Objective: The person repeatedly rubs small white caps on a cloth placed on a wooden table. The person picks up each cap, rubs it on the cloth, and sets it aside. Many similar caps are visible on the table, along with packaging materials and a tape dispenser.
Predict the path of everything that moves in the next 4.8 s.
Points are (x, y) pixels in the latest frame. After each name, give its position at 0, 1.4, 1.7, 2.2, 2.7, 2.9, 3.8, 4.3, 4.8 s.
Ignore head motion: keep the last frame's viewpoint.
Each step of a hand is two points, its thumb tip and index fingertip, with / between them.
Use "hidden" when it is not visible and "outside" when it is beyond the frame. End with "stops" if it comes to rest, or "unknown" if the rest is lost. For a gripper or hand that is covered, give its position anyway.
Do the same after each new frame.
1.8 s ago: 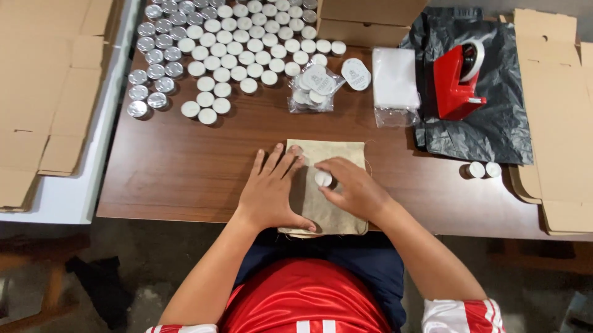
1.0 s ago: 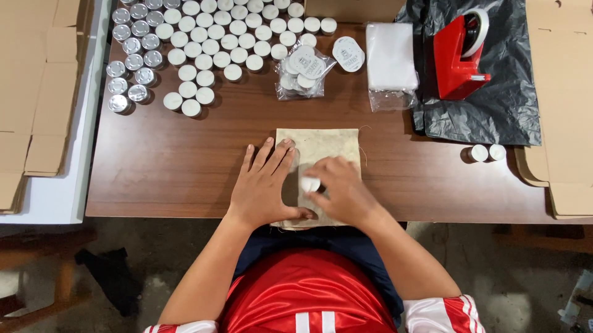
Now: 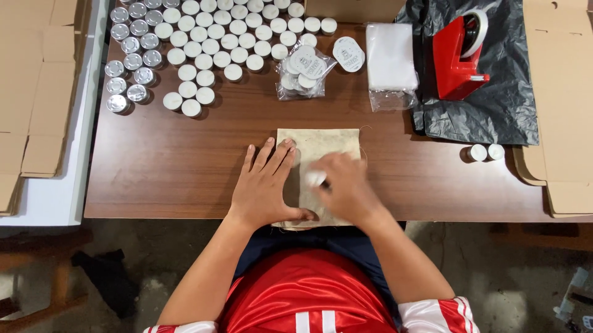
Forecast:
white tealight candle in metal cup: (316, 179) (333, 162) (320, 173) (329, 166) (310, 181) (314, 173) stops
right hand: (309, 192)/(305, 172) (327, 174)/(325, 155) (317, 189)/(316, 159) (326, 176)/(323, 158) (310, 191)/(309, 172) (314, 184)/(312, 165) (310, 175)/(313, 160) (310, 175)/(313, 159) (309, 178)/(315, 164)

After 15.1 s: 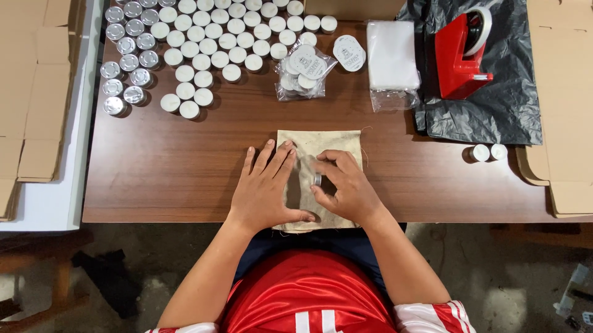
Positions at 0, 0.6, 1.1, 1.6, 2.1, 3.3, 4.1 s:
right hand: (311, 186)/(314, 166) (311, 189)/(317, 174) (315, 181)/(319, 163) (314, 181)/(319, 164) (321, 171)/(321, 159) (315, 179)/(318, 160) (315, 181)/(317, 162)

